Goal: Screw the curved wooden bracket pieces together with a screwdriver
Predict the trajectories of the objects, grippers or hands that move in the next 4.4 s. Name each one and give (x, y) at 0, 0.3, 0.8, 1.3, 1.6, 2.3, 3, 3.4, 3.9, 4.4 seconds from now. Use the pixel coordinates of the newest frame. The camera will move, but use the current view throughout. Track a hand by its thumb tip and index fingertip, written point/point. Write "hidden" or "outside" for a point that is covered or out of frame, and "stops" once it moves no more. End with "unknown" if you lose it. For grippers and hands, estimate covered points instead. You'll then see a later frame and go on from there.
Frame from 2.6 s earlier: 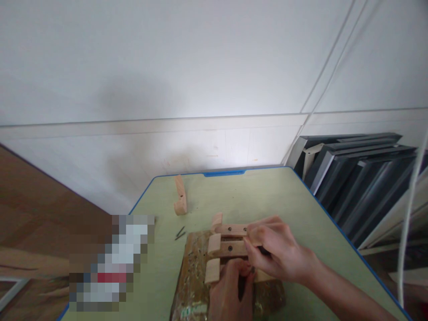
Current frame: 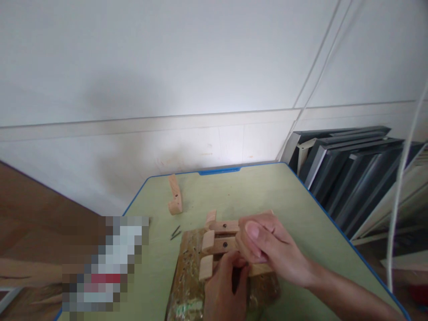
black-handled screwdriver: hidden (249, 238) (254, 243) (262, 240) (257, 235) (262, 245) (255, 261) (257, 239) (253, 236) (252, 234)
right hand: (249, 227)/(261, 255) (255, 240)/(229, 235) (261, 252)/(251, 241) (248, 266)/(269, 233) (244, 251)/(252, 242) (251, 218)/(270, 254) (249, 240)/(266, 276) (265, 219)/(253, 240) (254, 208)/(252, 239) (249, 214)/(253, 245)

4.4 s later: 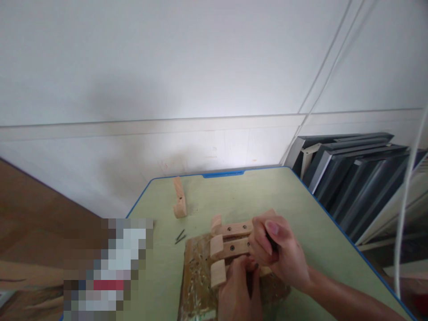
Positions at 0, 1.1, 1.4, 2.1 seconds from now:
right hand: (267, 220)/(271, 253) (264, 232)/(271, 261) (267, 225)/(272, 257) (263, 227)/(269, 259)

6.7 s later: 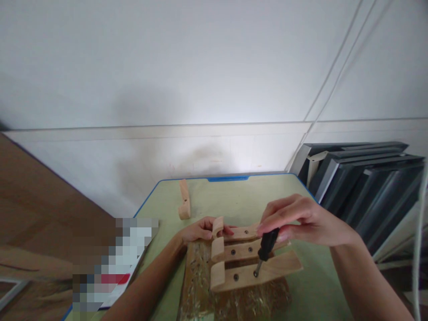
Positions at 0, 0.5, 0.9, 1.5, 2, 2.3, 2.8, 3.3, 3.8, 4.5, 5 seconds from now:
black-handled screwdriver: (266, 247) (267, 253) (269, 254) (267, 270) (271, 264) (270, 260) (269, 255) (268, 257) (267, 267) (263, 251) (265, 254)
right hand: (279, 237)/(258, 234) (273, 267)/(263, 248) (264, 261)/(271, 256) (297, 265)/(262, 272) (286, 284)/(264, 264) (279, 288)/(268, 257) (264, 275)/(272, 257) (264, 274)/(250, 258) (282, 270)/(255, 273) (265, 259)/(247, 243) (272, 262)/(263, 256)

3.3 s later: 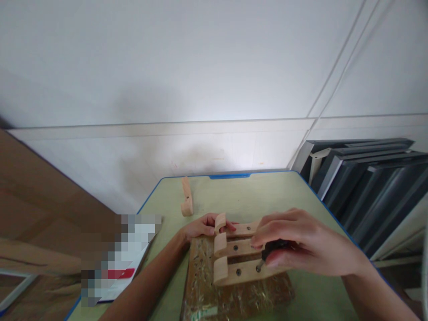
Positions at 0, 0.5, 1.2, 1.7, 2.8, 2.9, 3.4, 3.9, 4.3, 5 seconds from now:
black-handled screwdriver: (272, 251) (272, 261) (268, 245) (269, 248) (271, 265) (271, 264) (268, 265) (272, 263) (274, 260) (277, 254)
right hand: (268, 268)/(254, 252) (287, 264)/(259, 267) (269, 254)/(251, 238) (277, 256)/(267, 250) (288, 269)/(266, 263) (286, 265)/(260, 257) (283, 272)/(257, 260) (285, 283)/(264, 262) (277, 279)/(275, 261) (269, 254)/(285, 252)

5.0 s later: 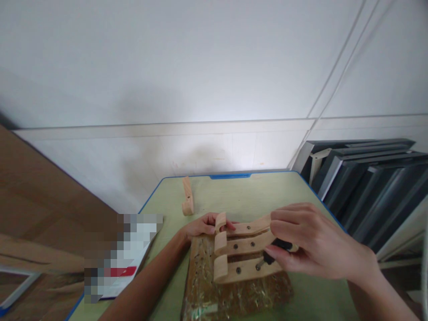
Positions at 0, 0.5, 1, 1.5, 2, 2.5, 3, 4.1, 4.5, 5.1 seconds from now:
black-handled screwdriver: (275, 251) (269, 258) (263, 268) (280, 269) (281, 268) (279, 258) (264, 264) (284, 273) (281, 271) (278, 268)
right hand: (267, 250)/(283, 249) (277, 299)/(279, 298) (308, 291)/(276, 310) (293, 290)/(262, 273) (290, 308)/(276, 273) (276, 292)/(280, 258) (284, 289)/(268, 278) (300, 317)/(280, 284) (295, 320)/(285, 278) (284, 315)/(276, 277)

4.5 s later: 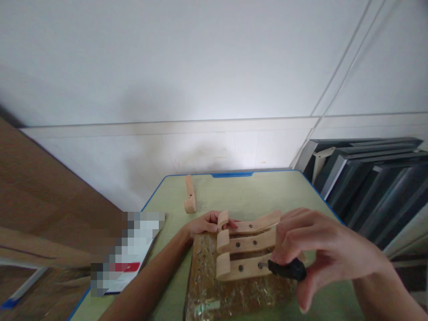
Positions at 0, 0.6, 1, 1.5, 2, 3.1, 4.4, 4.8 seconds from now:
black-handled screwdriver: (286, 269) (283, 266) (285, 272) (288, 279) (284, 273) (283, 269) (290, 277) (283, 272)
right hand: (301, 320)/(290, 276) (289, 314)/(281, 276) (298, 282)/(269, 295) (295, 287)/(274, 286) (295, 301)/(277, 278) outside/(292, 279) (298, 296)/(273, 291) (291, 308)/(280, 279)

